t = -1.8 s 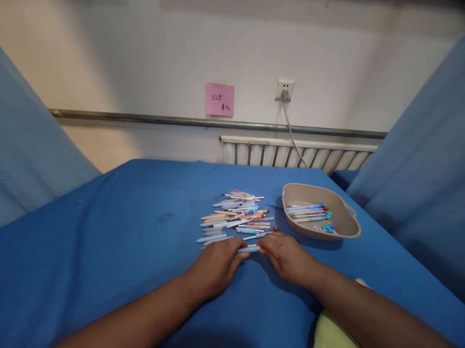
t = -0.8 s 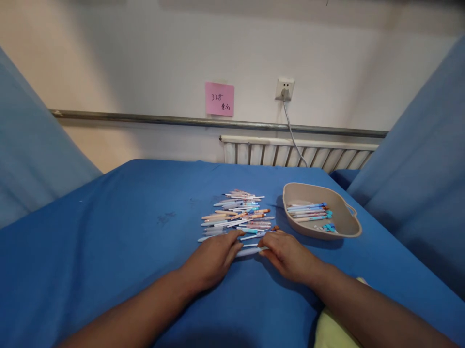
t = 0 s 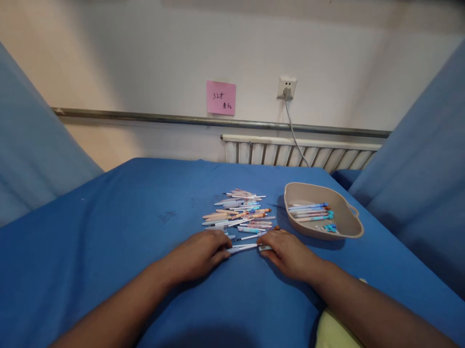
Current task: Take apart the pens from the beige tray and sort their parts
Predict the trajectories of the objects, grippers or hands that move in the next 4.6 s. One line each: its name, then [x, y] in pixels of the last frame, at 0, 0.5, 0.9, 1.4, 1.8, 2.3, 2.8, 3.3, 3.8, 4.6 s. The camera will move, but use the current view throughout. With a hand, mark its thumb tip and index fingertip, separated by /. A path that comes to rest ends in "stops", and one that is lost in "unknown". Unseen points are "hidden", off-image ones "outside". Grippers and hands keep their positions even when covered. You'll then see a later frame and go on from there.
pale blue pen: [243, 248] [244, 256] [240, 255] [242, 258] [248, 249] stops
peach and teal pen: [313, 218] [313, 218] [313, 218] [313, 218] [313, 218] [313, 218] [310, 220] [308, 222] [306, 223] [257, 250]
teal pen barrel: hidden hidden hidden [266, 253] [271, 243] stops
left hand: [232, 254]/[234, 255] [234, 259]/[234, 259] [212, 238]/[211, 241] [232, 262]/[231, 255] [235, 255]/[236, 252] [236, 253]/[236, 251] [237, 249]/[238, 249] [238, 250]/[240, 250] [238, 251]/[241, 250] [245, 257]/[252, 246]
right hand: [264, 254]/[259, 249] [254, 258]/[255, 257] [258, 254]/[262, 257] [273, 257]/[267, 251] [285, 269]/[289, 267] [288, 262]/[287, 268] [296, 218]/[292, 216] unknown

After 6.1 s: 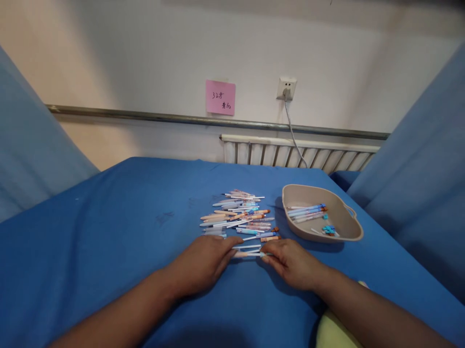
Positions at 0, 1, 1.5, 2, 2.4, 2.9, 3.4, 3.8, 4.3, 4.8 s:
peach and teal pen: [249, 254] [214, 240] [239, 263] [241, 262] [244, 259] [244, 259] [244, 259] hidden hidden hidden
teal pen barrel: hidden [272, 261] [266, 256] [264, 254] [264, 254] [264, 254] [264, 254] hidden hidden hidden
white and pink pen: hidden hidden hidden hidden hidden hidden [306, 196] [253, 259] stops
left hand: [236, 255]/[246, 246] [217, 242]/[216, 247] [234, 265]/[235, 265] [239, 263]/[235, 263] [241, 264]/[236, 262] [242, 256]/[239, 258] [240, 253]/[245, 248] [246, 265]/[249, 258] [248, 267]/[239, 267] [250, 267]/[246, 266]
right hand: [265, 261]/[264, 266] [269, 267]/[273, 268] [265, 262]/[262, 258] [270, 247]/[265, 245] [314, 216]/[309, 207] [318, 224]/[313, 222] [314, 208]/[315, 212] [261, 262]/[264, 273] stops

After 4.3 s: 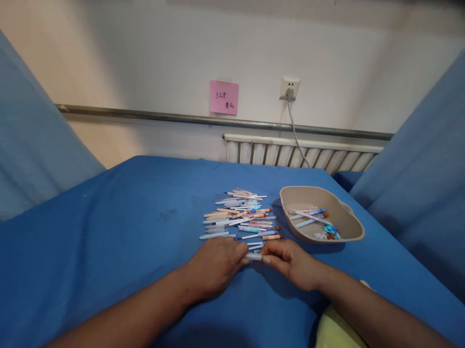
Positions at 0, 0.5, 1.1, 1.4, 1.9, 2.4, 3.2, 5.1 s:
white and pink pen: [254, 257] [257, 256] [255, 256] [257, 254] [253, 259] [252, 257] [251, 247] [247, 190]
left hand: [249, 263]/[241, 263] [251, 263]/[247, 262] [249, 254]/[250, 255] [249, 254]/[255, 243] [248, 255]/[254, 242] [253, 263]/[257, 245] [245, 250]/[251, 242] [241, 186]/[243, 188]
right hand: [262, 259]/[266, 267] [262, 258]/[264, 267] [264, 261]/[262, 262] [265, 260]/[264, 261] [265, 264]/[262, 264] [264, 265]/[263, 265] [264, 254]/[260, 257] [252, 185]/[252, 181]

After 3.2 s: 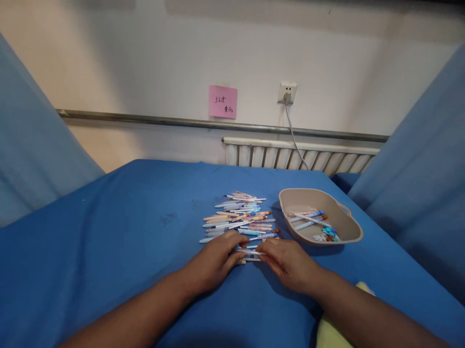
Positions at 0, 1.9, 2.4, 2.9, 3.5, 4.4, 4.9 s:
white and pink pen: [251, 251] [246, 193] [247, 188] stops
grey-tipped patterned pen: [310, 218] [310, 218] [310, 218] [282, 226] [242, 236] [240, 237] [239, 234]
left hand: [244, 254]/[251, 246] [240, 190]/[242, 191] [224, 188]/[229, 189] [251, 201]/[257, 202] [237, 234]/[239, 237] [232, 228]/[237, 219] [227, 222]/[233, 220]
right hand: [264, 258]/[260, 261] [252, 188]/[252, 184] [284, 186]/[280, 186] [301, 203]/[301, 204] [245, 241]/[248, 246] [249, 240]/[246, 239] [252, 236]/[249, 237]

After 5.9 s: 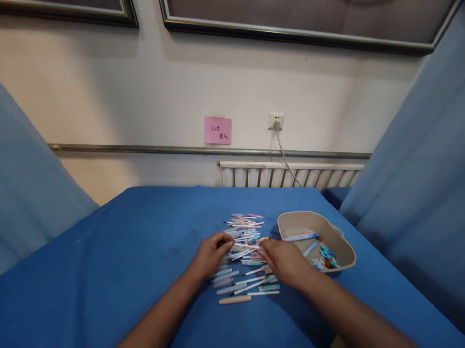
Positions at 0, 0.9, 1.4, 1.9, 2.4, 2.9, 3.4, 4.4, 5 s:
grey-tipped patterned pen: [246, 246] [243, 206] stops
light blue pen: [310, 249] hidden hidden [302, 228] [265, 255] [261, 261] [265, 268] [262, 268] [259, 243]
left hand: [233, 243]/[234, 245] [240, 203]/[239, 202] [245, 204]/[246, 202] [259, 248]/[262, 247] [255, 259]/[261, 249] [254, 261]/[256, 263] [257, 270]/[255, 269] [258, 272]/[259, 250] [229, 228]/[229, 228]
right hand: [261, 251]/[262, 253] [249, 209]/[248, 207] unknown

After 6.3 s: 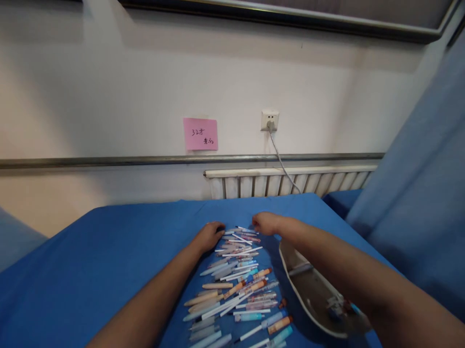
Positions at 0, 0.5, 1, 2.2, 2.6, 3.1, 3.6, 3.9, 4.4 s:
lavender pen with blue end: [301, 269] [306, 262] [304, 238] [250, 341] [245, 344] [243, 343] [244, 347] [237, 327] [240, 346]
left hand: [225, 232]/[227, 229] [234, 255]/[235, 250] [250, 339]/[253, 304] outside/[241, 328] outside/[245, 335] outside/[242, 323] [228, 346]/[238, 322] [209, 325]/[215, 305] [216, 338]/[224, 319]
right hand: [256, 230]/[253, 226] [330, 265]/[321, 262] [325, 255]/[318, 254] outside outside outside outside [272, 347]/outside outside

